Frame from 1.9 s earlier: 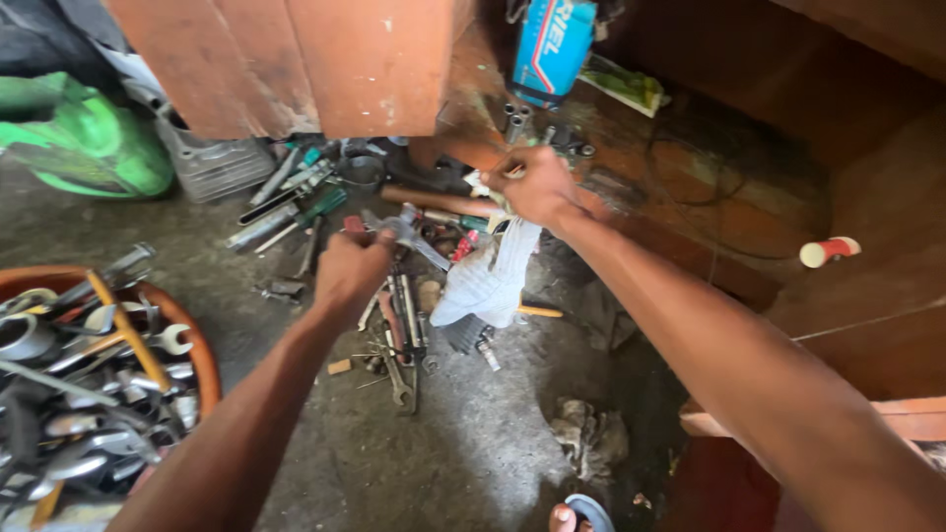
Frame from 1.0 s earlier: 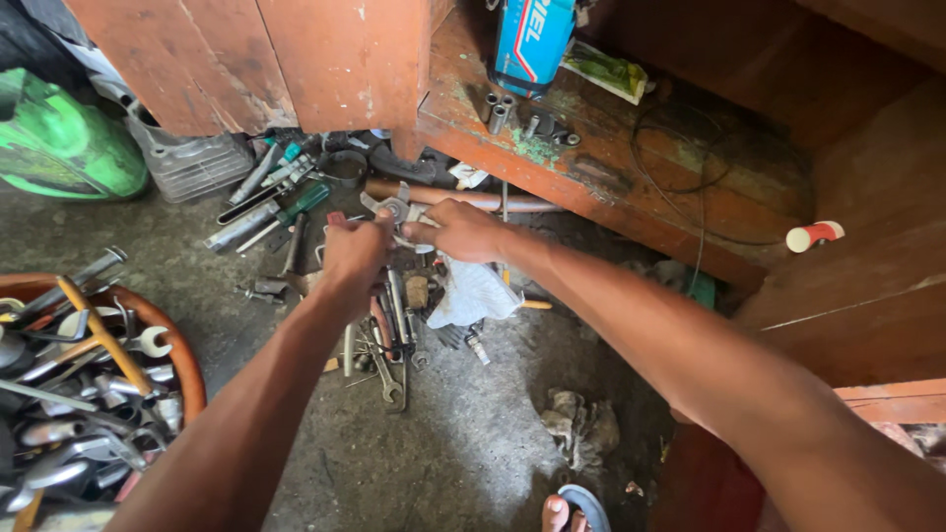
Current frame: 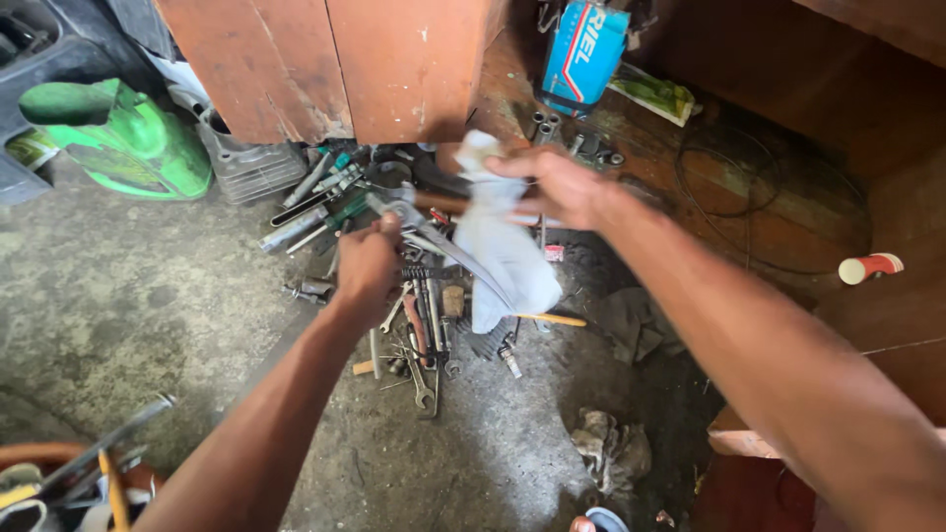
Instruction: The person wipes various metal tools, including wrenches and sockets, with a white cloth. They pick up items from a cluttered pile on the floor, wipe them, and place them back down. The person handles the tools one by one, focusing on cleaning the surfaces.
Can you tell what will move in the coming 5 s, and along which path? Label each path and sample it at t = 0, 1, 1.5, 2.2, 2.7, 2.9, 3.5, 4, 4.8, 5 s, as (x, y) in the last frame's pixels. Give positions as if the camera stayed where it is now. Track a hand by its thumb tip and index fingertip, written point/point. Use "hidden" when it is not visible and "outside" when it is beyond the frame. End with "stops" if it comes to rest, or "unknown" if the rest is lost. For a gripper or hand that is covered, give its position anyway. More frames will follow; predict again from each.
white cloth: (500, 248) (450, 301) (438, 299) (434, 301) (496, 318) (499, 284) (511, 277) (522, 271) (496, 250) (483, 266)
large silver pliers: (432, 241) (338, 250) (375, 252) (403, 258) (315, 272) (318, 328) (151, 360) stops
pink-handled tool: (415, 322) (415, 322) (415, 322) (415, 322) (415, 322) (415, 322) (415, 322) (415, 322) (454, 252) (455, 238)
left hand: (395, 213)/(400, 242) (351, 212)/(362, 231) (385, 222)/(389, 218) (391, 217)/(391, 215) (279, 231)/(277, 241) (299, 251)/(304, 271) (232, 316)/(218, 320) (364, 297)/(377, 288) (426, 266)/(428, 255) (455, 246)/(448, 236)
right hand: (495, 164)/(485, 167) (426, 278)/(425, 274) (403, 262)/(395, 266) (401, 272)/(392, 264) (477, 302)/(460, 274) (478, 268)/(452, 226) (503, 257)/(492, 233) (507, 245)/(508, 217) (480, 205)/(477, 216) (458, 214)/(460, 222)

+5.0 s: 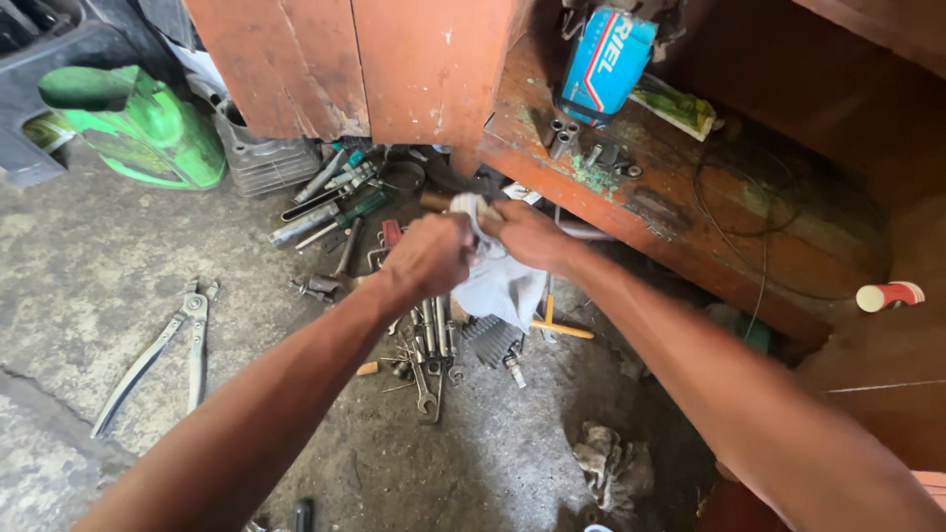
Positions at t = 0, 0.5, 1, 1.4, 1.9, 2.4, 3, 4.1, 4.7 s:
white cloth: (498, 276) (501, 265) (544, 243) (470, 277) (514, 285) (521, 289) (573, 301) (519, 310) (516, 314)
pink-handled tool: (473, 248) (453, 226) (412, 174) (437, 208) (478, 268) (498, 263) (189, 298) (163, 365) (163, 365)
small metal hammer-shaped tool: (347, 251) (347, 251) (347, 251) (347, 251) (347, 251) (347, 251) (347, 251) (346, 267) (361, 281)
flat tan wood piece: (365, 289) (365, 289) (365, 289) (365, 289) (365, 289) (365, 289) (365, 289) hidden (396, 288)
left hand: (471, 255)/(465, 245) (460, 226)/(454, 220) (433, 215)/(444, 208) (495, 241)/(491, 222) (491, 244)/(491, 277) (480, 258)/(453, 259) (172, 323)/(158, 308) (342, 301)/(336, 300) (401, 323)/(384, 298)
right hand: (476, 223)/(477, 230) (478, 220)/(484, 194) (549, 178)/(520, 188) (478, 217)/(472, 195) (494, 205)/(488, 190) (508, 222)/(501, 235) (545, 257)/(562, 246) (475, 276)/(487, 258) (472, 287)/(477, 266)

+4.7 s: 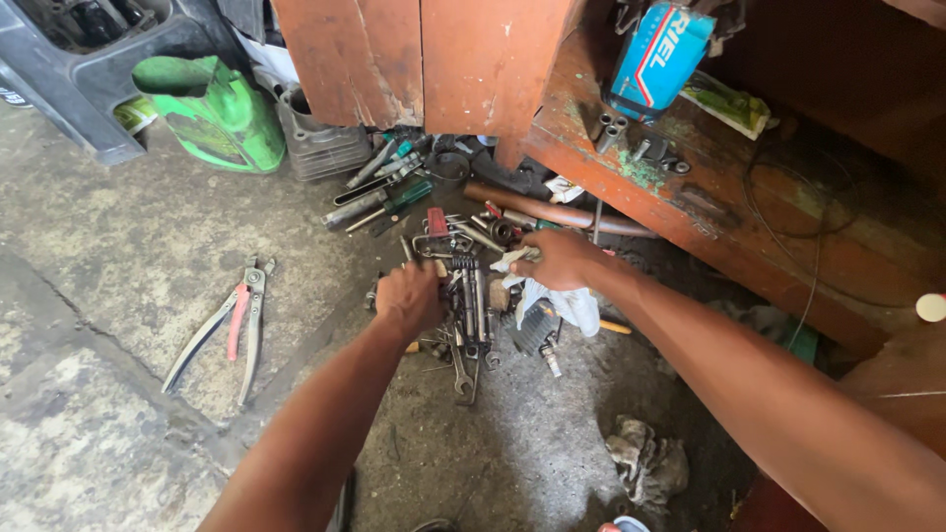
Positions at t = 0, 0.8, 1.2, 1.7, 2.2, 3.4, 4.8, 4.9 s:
white cloth: (554, 300) (541, 274) (501, 262) (549, 313) (537, 281) (510, 295) (540, 294) (533, 291)
small metal hammer-shaped tool: (408, 257) (409, 245) (446, 244) (448, 236) (449, 228) (512, 244) (505, 253) (497, 251)
flat tan wood piece: (438, 269) (379, 254) (340, 244) stops
left hand: (439, 304)/(424, 279) (401, 229)/(411, 236) (434, 232)/(454, 230) (485, 227)/(487, 259) (454, 196)/(462, 222) (518, 284)/(514, 271) (502, 291)/(494, 284) (484, 290)/(484, 275)
right hand: (513, 271)/(517, 252) (522, 216)/(526, 218) (473, 249)/(466, 228) (480, 256)/(480, 263) (495, 244)/(505, 238) (531, 206)/(522, 222) (507, 204)/(517, 219) (511, 217)/(493, 207)

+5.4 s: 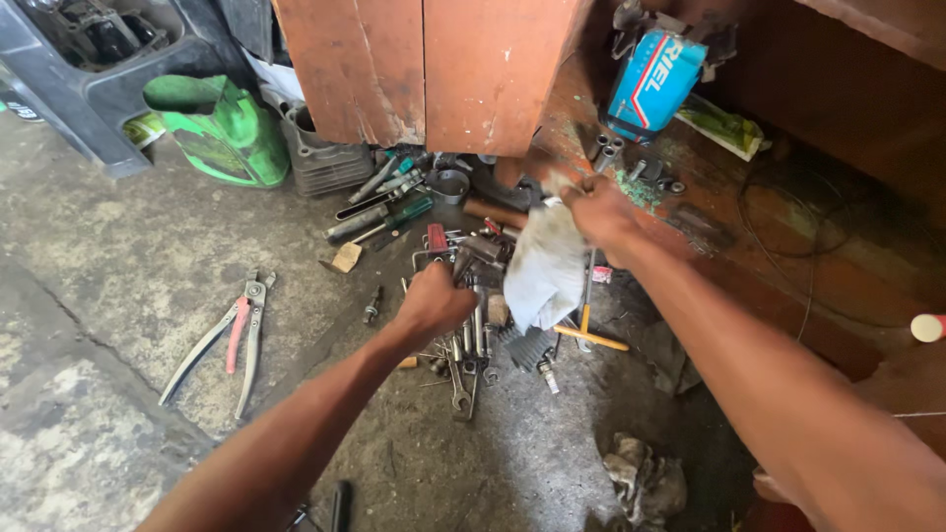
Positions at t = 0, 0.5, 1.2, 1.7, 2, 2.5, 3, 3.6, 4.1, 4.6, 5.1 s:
white cloth: (544, 266) (474, 251) (479, 269) (472, 290) (496, 297) (461, 246) (615, 271) (543, 284) (534, 277) (537, 270) (526, 271)
small metal hammer-shaped tool: (467, 259) hidden hidden hidden hidden hidden (251, 291) (287, 329) stops
long metal hex key: (423, 254) (423, 254) (423, 254) (423, 254) (423, 254) (423, 254) (423, 254) (423, 254) (423, 254) (453, 243) (458, 254)
left hand: (463, 296)/(453, 298) (496, 283)/(497, 262) (486, 296)/(474, 288) (447, 306)/(447, 295) (479, 313)/(474, 303) (509, 271)/(508, 276) (250, 309)/(246, 323) (366, 296)/(358, 283) (415, 258)/(406, 239) (437, 247)/(427, 242) (430, 268)/(417, 266)
right hand: (562, 189)/(568, 192) (481, 238)/(495, 220) (488, 221)/(525, 210) (465, 266)/(467, 274) (486, 296)/(486, 297) (516, 245)/(505, 220) (605, 257)/(613, 239) (548, 274)/(546, 245) (539, 273)/(535, 253) (543, 274)/(542, 254) (537, 260)/(522, 240)

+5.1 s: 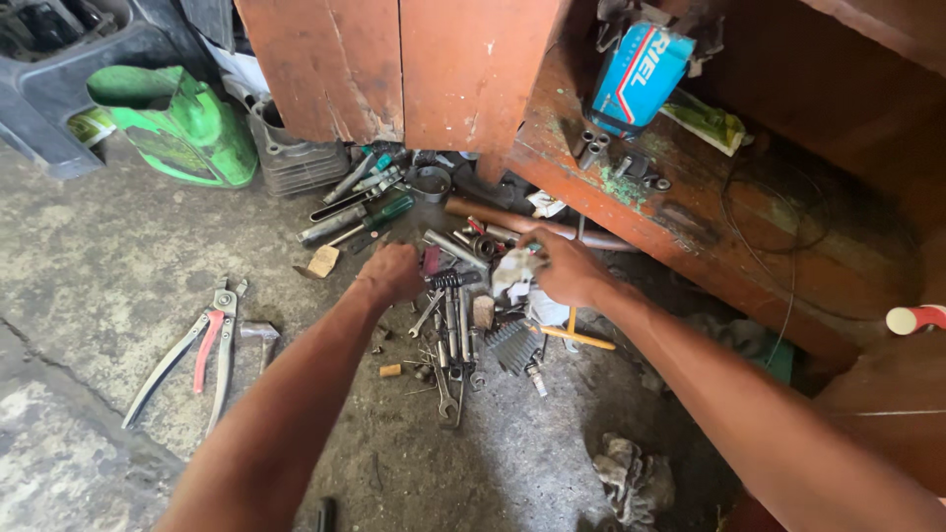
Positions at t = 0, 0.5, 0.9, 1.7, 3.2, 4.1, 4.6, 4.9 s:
white cloth: (526, 281) (513, 322) (506, 318) (586, 274) (499, 295) (489, 313) (556, 280) (494, 291)
red hex key holder: (430, 262) (484, 295) (488, 299) (491, 292) stops
long metal hex key: (454, 262) (461, 280) (468, 297) hidden (379, 381) stops
small metal hex key: hidden hidden hidden (412, 312) (468, 258) (472, 268) (414, 267) (456, 244)
left hand: (424, 275)/(410, 272) (476, 305)/(464, 311) (454, 299)/(450, 312) (412, 312)/(408, 311) (461, 265)/(471, 281) (468, 273)/(475, 286) (411, 250)/(420, 247) (482, 283)/(463, 285)
right hand: (538, 270)/(521, 247) (484, 280)/(487, 276) (493, 284)/(499, 273) (551, 257)/(554, 236) (482, 263)/(483, 253) (479, 269)/(481, 254) (550, 230)/(537, 240) (486, 264)/(480, 250)

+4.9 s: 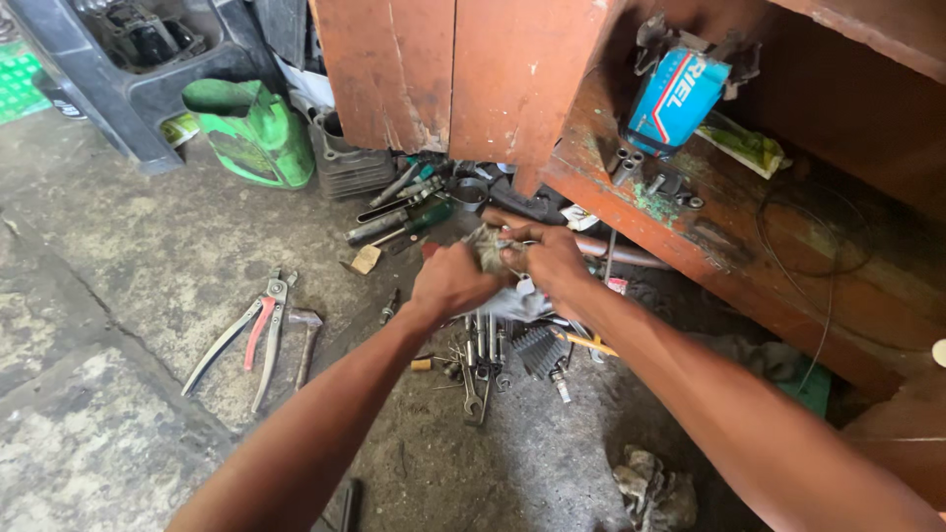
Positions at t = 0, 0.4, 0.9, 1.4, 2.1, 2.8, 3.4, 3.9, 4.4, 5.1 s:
white cloth: (510, 281) (530, 299) (535, 303) (527, 294) (541, 287) (554, 297) (479, 282) (363, 239) (373, 291) (450, 261)
small metal hex key: (476, 236) (508, 287) (494, 258) (505, 256) (445, 274) hidden hidden hidden hidden hidden
left hand: (499, 273)/(481, 276) (514, 288)/(526, 296) (488, 250)/(470, 262) (504, 266)/(507, 263) (437, 249)/(452, 249) (279, 300)/(251, 288) (440, 228)/(448, 246) (327, 224)/(361, 208) (336, 272)/(367, 252) (436, 228)/(454, 215)
right hand: (503, 255)/(498, 242) (505, 238)/(505, 231) (512, 262)/(516, 247) (516, 261)/(508, 245) (537, 241)/(540, 231) (520, 248)/(532, 248) (481, 225)/(484, 229) (468, 300)/(463, 293) (458, 322)/(457, 317) (522, 264)/(528, 259)

